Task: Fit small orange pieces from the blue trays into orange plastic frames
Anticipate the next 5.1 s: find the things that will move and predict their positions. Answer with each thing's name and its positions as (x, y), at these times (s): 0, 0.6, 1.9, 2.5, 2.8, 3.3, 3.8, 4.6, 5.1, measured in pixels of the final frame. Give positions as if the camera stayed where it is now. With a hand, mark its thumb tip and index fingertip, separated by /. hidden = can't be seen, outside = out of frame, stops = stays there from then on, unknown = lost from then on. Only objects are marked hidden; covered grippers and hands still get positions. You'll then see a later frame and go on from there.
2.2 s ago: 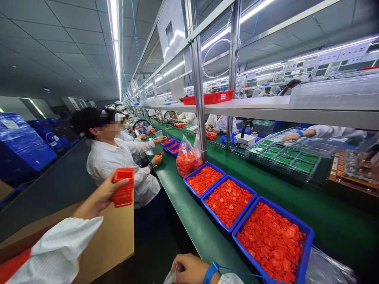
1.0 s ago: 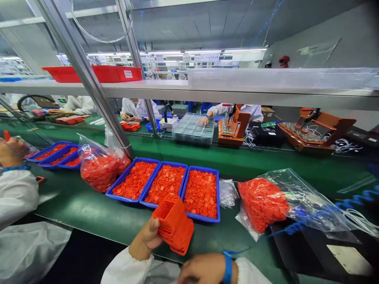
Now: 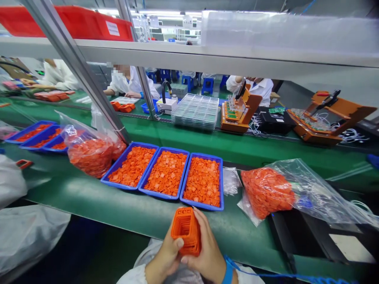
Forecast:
stack of orange plastic frames: (187, 230) (189, 228) (194, 229) (196, 230) (195, 228) (198, 231) (201, 229) (195, 227) (193, 230)
single orange plastic frame: hidden hidden hidden (186, 229) (162, 222) stops
left hand: (179, 241)/(189, 215) (181, 251)/(196, 214) (183, 255)/(193, 207) (186, 255)/(197, 207) (184, 251)/(196, 206) (188, 258)/(196, 210) (191, 259)/(194, 215) (182, 230)/(187, 214) (179, 229)/(185, 210)
right hand: (180, 263)/(194, 214) (181, 254)/(197, 207) (188, 257)/(196, 212) (190, 258)/(196, 213) (189, 253)/(197, 211) (189, 257)/(198, 214) (192, 254)/(200, 213) (189, 244)/(191, 211) (182, 250)/(187, 211)

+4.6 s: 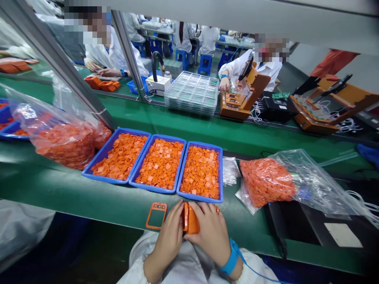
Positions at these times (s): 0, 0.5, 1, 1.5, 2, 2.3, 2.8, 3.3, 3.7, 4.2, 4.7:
stack of orange plastic frames: (192, 219) (190, 221) (190, 221) (189, 221) (188, 220) (190, 219) (188, 221) (189, 222) (189, 222) (198, 222) (203, 223)
single orange plastic frame: (156, 216) (156, 216) (156, 216) (159, 213) (169, 222) (179, 221) hidden hidden hidden hidden hidden
left hand: (179, 221)/(184, 205) (176, 219)/(182, 201) (176, 221)/(181, 203) (162, 213)/(159, 199) (171, 216)/(169, 206) (179, 211)/(179, 205) (179, 215)/(184, 204) (195, 245)/(189, 204) (190, 232)/(189, 204) (190, 234)/(195, 207) (200, 241)/(201, 206)
right hand: (186, 235)/(188, 203) (179, 242)/(184, 203) (177, 238)/(179, 207) (178, 239)/(181, 207) (178, 239)/(181, 207) (178, 240)/(181, 208) (177, 236)/(185, 204) (185, 235)/(188, 201) (190, 237)/(185, 202) (205, 218)/(210, 221) (212, 214)/(216, 220)

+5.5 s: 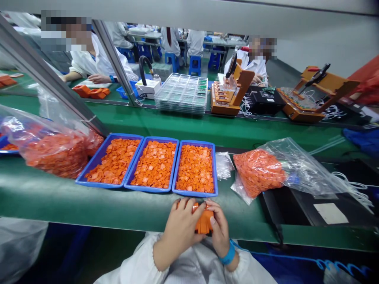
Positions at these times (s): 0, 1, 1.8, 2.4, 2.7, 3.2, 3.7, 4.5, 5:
stack of orange plastic frames: (201, 219) (198, 218) (192, 216) (191, 216) (192, 216) (195, 217) stops
left hand: (204, 235)/(205, 204) (201, 235)/(201, 202) (176, 209)/(183, 203) (187, 242)/(186, 197) (186, 231)/(188, 200) (196, 234)/(192, 202) (197, 233)/(194, 201) (195, 236)/(198, 204) (191, 234)/(195, 205)
right hand: (214, 215)/(208, 211) (196, 237)/(198, 202) (196, 233)/(195, 202) (196, 231)/(195, 202) (194, 235)/(195, 203) (195, 234)/(194, 202) (197, 233)/(197, 199) (196, 238)/(197, 206) (194, 239)/(196, 206)

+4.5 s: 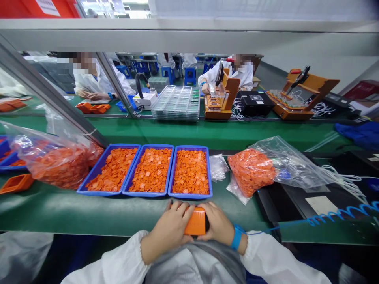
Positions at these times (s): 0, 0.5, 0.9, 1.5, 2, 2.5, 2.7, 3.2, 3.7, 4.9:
left hand: (193, 240)/(195, 207) (190, 238)/(192, 208) (193, 247)/(196, 206) (199, 239)/(191, 203) (196, 240)/(182, 201) (191, 252)/(183, 210) (174, 245)/(176, 205) (172, 222)/(179, 203) (172, 223)/(182, 204) (188, 236)/(183, 204)
right hand: (195, 243)/(195, 210) (193, 244)/(194, 209) (194, 246)/(195, 205) (191, 240)/(186, 200) (184, 242)/(181, 200) (205, 227)/(202, 199) (217, 224)/(208, 207) (205, 218)/(197, 205) (205, 223)/(197, 207) (195, 231)/(198, 217)

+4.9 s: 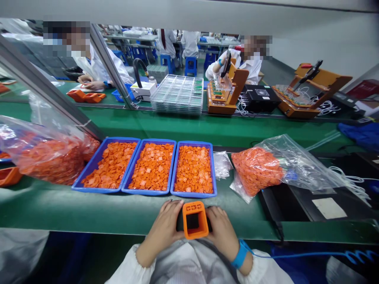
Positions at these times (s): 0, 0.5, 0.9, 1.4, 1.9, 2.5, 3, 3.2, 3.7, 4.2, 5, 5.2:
stack of orange plastic frames: (195, 220) (192, 217) (192, 217) (194, 215) (194, 219) (196, 224) (204, 225) (202, 225) (202, 224) (202, 220) stops
single orange plastic frame: hidden hidden hidden hidden hidden hidden hidden hidden hidden (202, 228) (196, 214) (197, 186)
left hand: (190, 234)/(185, 202) (183, 225)/(182, 200) (187, 226)/(188, 210) (185, 218)/(185, 210) (185, 220)/(185, 215) (180, 225)/(182, 225) (181, 225)/(184, 204) (182, 227)/(190, 202) (182, 225)/(189, 203) (195, 274)/(185, 217) (198, 247)/(184, 199) (181, 210)/(170, 179)
right hand: (198, 229)/(201, 215) (205, 224)/(200, 212) (194, 225)/(199, 205) (206, 215)/(200, 204) (202, 219)/(198, 209) (212, 222)/(209, 204) (219, 218)/(208, 203) (217, 216)/(205, 202) (216, 215)/(204, 202) (225, 217)/(212, 204) (225, 203)/(215, 178) (200, 178)/(188, 166)

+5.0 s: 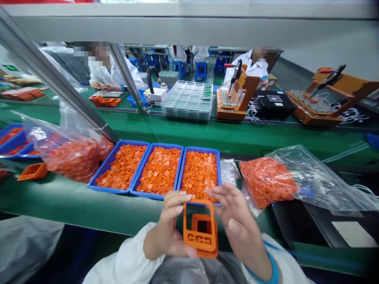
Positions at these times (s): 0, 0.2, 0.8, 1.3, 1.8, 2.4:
single orange plastic frame: (199, 225) (201, 197) (231, 170) (235, 174) (224, 170) (228, 172)
left hand: (199, 261)/(187, 209) (184, 219)/(174, 187) (134, 169)/(135, 169) (133, 161)/(135, 163) (215, 172)/(214, 175) (218, 174)/(213, 171)
right hand: (229, 218)/(220, 189) (203, 190)/(193, 176) (242, 157)/(230, 152) (254, 159)/(234, 154) (252, 160)/(224, 153) (254, 165)/(224, 155)

